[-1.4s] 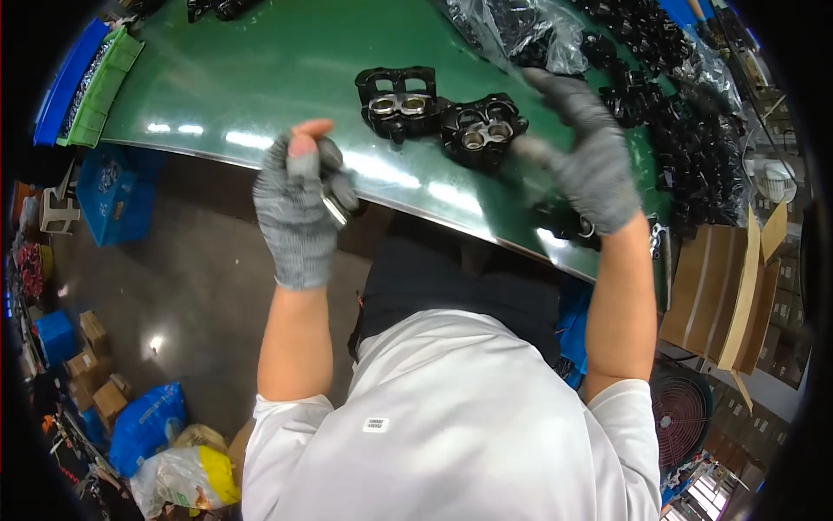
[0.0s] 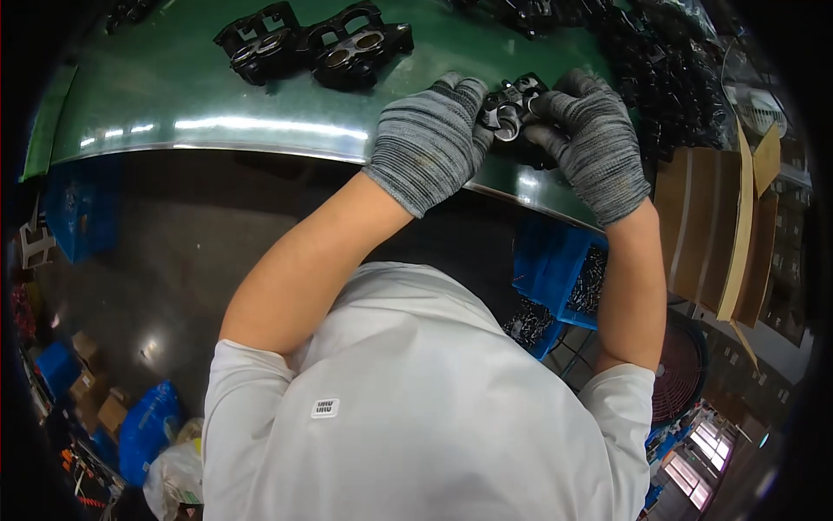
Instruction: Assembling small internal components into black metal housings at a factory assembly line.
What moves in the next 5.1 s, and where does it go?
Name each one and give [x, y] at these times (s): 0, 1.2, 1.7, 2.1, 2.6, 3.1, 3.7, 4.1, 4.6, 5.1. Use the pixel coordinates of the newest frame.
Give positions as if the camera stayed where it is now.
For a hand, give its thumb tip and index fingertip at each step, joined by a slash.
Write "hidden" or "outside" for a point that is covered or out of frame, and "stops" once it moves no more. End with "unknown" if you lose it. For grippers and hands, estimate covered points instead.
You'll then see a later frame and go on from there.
black caliper housing: [512, 109] [488, 97] [483, 95] [475, 98] [487, 94] [474, 92] [482, 89] [489, 90] [488, 91] [475, 94]
silver metal piston: hidden [489, 107] [486, 102] [487, 98] [489, 93] [490, 88] hidden hidden hidden hidden
silver metal piston: hidden hidden hidden hidden [470, 168] [473, 142] [477, 111] [483, 117] [475, 101] [474, 101]
left hand: [485, 130]/[469, 93] [468, 89]/[443, 58] [476, 81]/[437, 50] [468, 85]/[439, 57] [458, 84]/[472, 107] [459, 80]/[465, 101] [469, 85]/[455, 94] [481, 86]/[461, 93] [466, 94]/[461, 76] [464, 72]/[460, 83]
right hand: [537, 122]/[539, 94] [517, 108]/[516, 79] [507, 119]/[501, 83] [511, 122]/[496, 97] [442, 160]/[443, 126] [514, 137]/[524, 118] [483, 123]/[477, 96] [492, 126]/[487, 99] [489, 130]/[483, 86] [471, 127]/[470, 84]

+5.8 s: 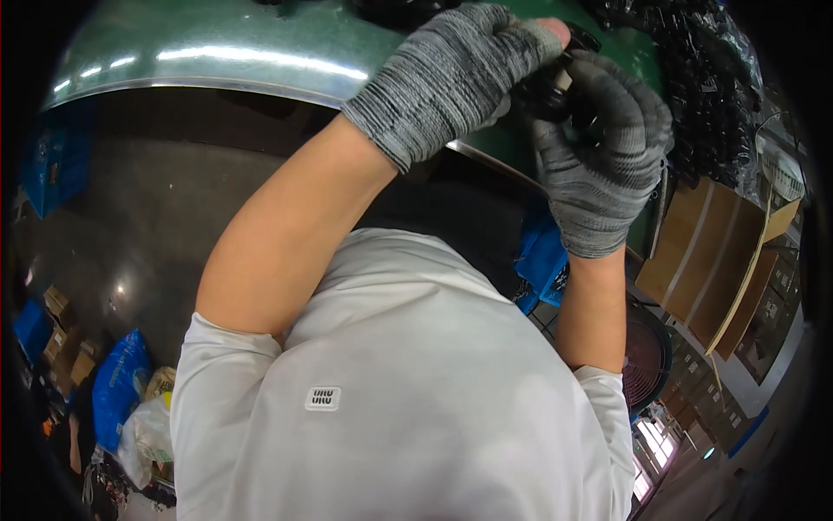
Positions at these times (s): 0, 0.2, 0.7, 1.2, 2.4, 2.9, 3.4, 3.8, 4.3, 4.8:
black caliper housing: [553, 76] [553, 74] [532, 54] [495, 21] stops
silver metal piston: hidden hidden [545, 55] hidden hidden hidden hidden hidden [508, 7] [508, 7]
silver metal piston: [561, 81] [548, 78] [520, 74] hidden hidden hidden hidden hidden [487, 35] [487, 35]
handful of silver metal pistons: hidden hidden hidden hidden hidden hidden hidden [740, 306] [650, 224] hidden
left hand: [559, 33]/[541, 56] [564, 24]/[548, 53] [503, 50]/[482, 48] [489, 152]/[483, 101] [584, 220]/[605, 205] [592, 225]/[607, 209] [673, 260]/[660, 258] [748, 255]/[733, 268] [665, 152]/[674, 193] [614, 186]/[576, 129]
right hand: [542, 94]/[571, 68] [538, 108]/[564, 78] [681, 272]/[723, 242] [697, 333]/[701, 325] [693, 178]/[698, 173] [685, 310]/[685, 295] [769, 309]/[771, 290] [736, 310]/[755, 282] [661, 244]/[682, 216] [667, 181]/[668, 163]

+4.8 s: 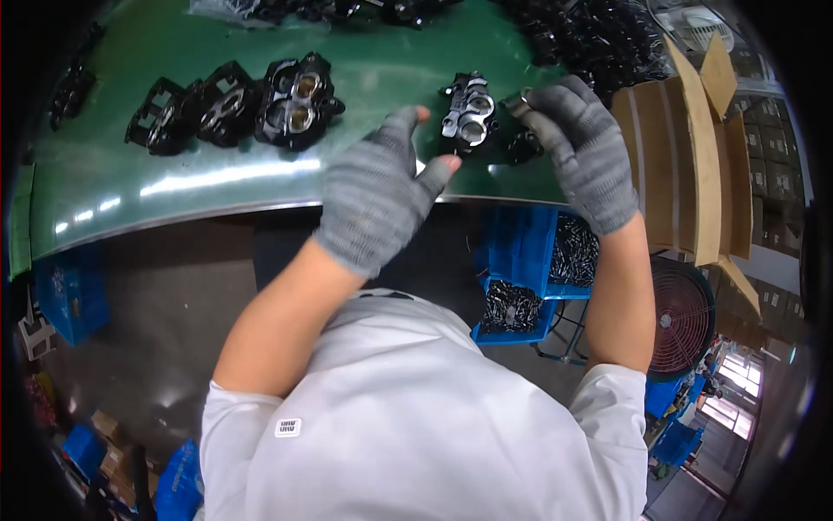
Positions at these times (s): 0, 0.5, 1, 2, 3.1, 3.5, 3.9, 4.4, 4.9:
black caliper housing: [469, 112] [467, 105] [440, 107] [430, 112] [433, 113] [427, 113] stops
silver metal piston: [517, 104] [487, 103] [457, 104] hidden hidden hidden hidden hidden hidden
silver metal piston: hidden hidden hidden [442, 159] [432, 121] [422, 122] [415, 117] [420, 119] [410, 116]
left hand: [469, 159]/[422, 132] [454, 131]/[426, 82] [431, 118]/[397, 79] [428, 110]/[398, 105] [423, 116]/[409, 102] [421, 112]/[406, 101] [416, 113]/[407, 104] stops
right hand: [535, 119]/[526, 102] [494, 108]/[490, 90] [483, 123]/[462, 84] [465, 159]/[443, 120] [458, 121]/[451, 111] [444, 128]/[444, 106] [440, 148]/[429, 92] [433, 155]/[431, 100] [429, 152]/[423, 117]

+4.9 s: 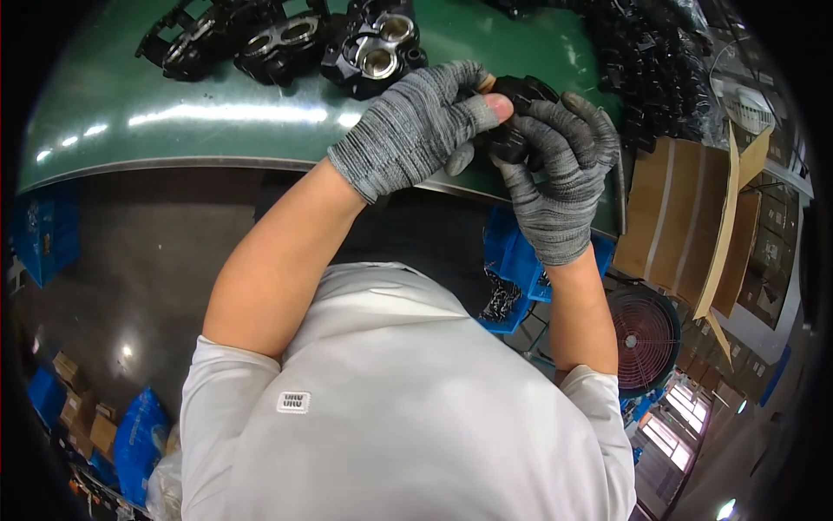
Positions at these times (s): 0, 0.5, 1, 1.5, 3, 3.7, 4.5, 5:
black caliper housing: [521, 120] [501, 82] stops
black caliper housing: [588, 154] [588, 154] [588, 154] [577, 147] [606, 165] [587, 151] [585, 158] [584, 148]
silver metal piston: hidden hidden hidden [626, 169] [604, 160] hidden hidden hidden
left hand: [520, 108]/[492, 99] [478, 124]/[435, 93] [612, 188]/[580, 187] [552, 178]/[580, 98] [632, 193]/[613, 131] [587, 193]/[611, 122] [616, 193]/[608, 129] [601, 178]/[572, 107]
right hand: [500, 150]/[518, 118] [615, 196]/[648, 187] [554, 239]/[584, 216] [627, 174]/[631, 159] [617, 171]/[622, 145] [563, 170]/[588, 133] [563, 177]/[592, 150] [577, 185]/[595, 158]

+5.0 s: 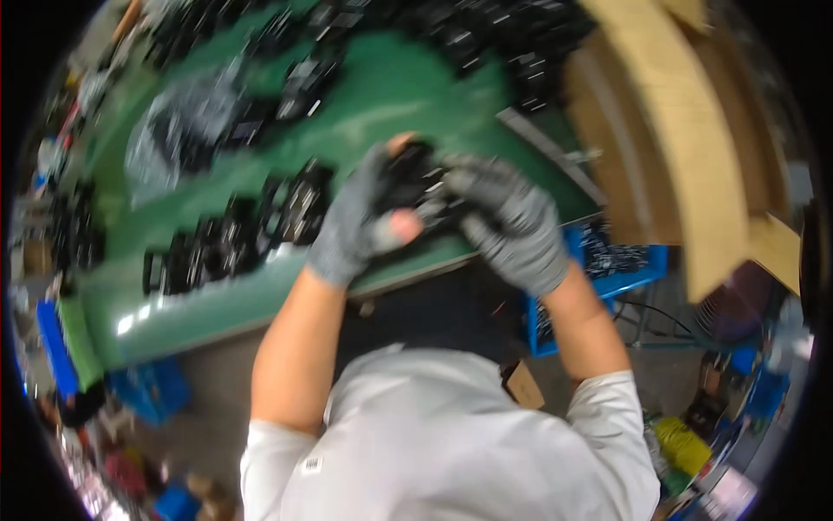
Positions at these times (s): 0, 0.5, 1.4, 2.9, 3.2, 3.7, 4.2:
black caliper housing: [422, 186] [431, 204] [420, 176] [419, 188] [425, 191] [421, 192] [407, 197]
left hand: [421, 222]/[413, 139] [447, 266]/[413, 146] [451, 223]/[417, 137] [413, 212]/[422, 134] [417, 213]/[428, 138] [408, 216]/[428, 142] [405, 219]/[426, 145]
right hand: [463, 214]/[452, 179] [749, 285]/[755, 262] [693, 157]/[696, 148] [441, 239]/[430, 183] [421, 232]/[424, 177] [425, 229]/[424, 197] [448, 229]/[445, 180]

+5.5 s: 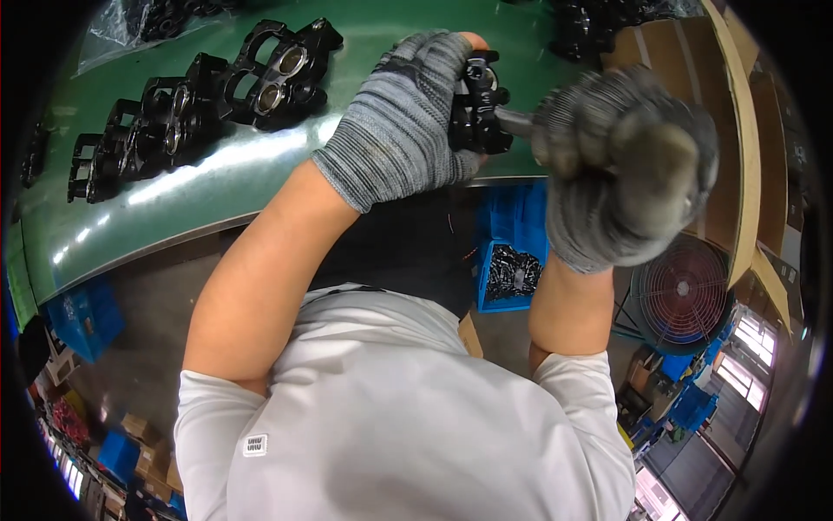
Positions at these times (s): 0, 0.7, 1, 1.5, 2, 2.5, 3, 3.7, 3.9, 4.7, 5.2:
black caliper housing: [94, 168] [94, 168] [94, 168] [94, 168] [94, 168] [94, 168] [94, 168] [94, 168] [107, 165] [123, 169] [94, 180]
black caliper housing: [479, 103] [482, 105] [486, 123] [477, 111] [465, 97] [437, 99] [446, 122] [375, 81] [375, 81] hidden hidden
steel rod tool: [586, 141] [598, 132] [618, 157] [650, 177] [692, 176] [586, 127] [577, 106] [519, 23] [519, 23] [519, 23] hidden
silver metal piston: hidden hidden hidden [487, 85] [479, 79] [461, 78] [433, 72] [403, 67] hidden hidden hidden
silver metal piston: hidden hidden hidden [492, 122] [481, 115] [440, 113] [419, 107] [396, 100] hidden hidden hidden
left hand: [478, 147]/[484, 47] [484, 148]/[484, 43] [484, 145]/[485, 41] [470, 163]/[474, 62] [484, 166]/[471, 52] [417, 163]/[446, 29] [464, 179]/[448, 43] [104, 181]/[73, 174] [120, 163]/[89, 157] [120, 182]/[97, 188] [89, 189]/[81, 193]
right hand: [712, 199]/[637, 172] [706, 185]/[653, 172] [689, 194]/[646, 178] [679, 186]/[633, 132] [618, 148]/[650, 81] [501, 149]/[543, 99] [518, 139]/[546, 94] [404, 97]/[440, 30] [308, 11]/outside [200, 28]/[194, 15] [155, 35]/[155, 29]

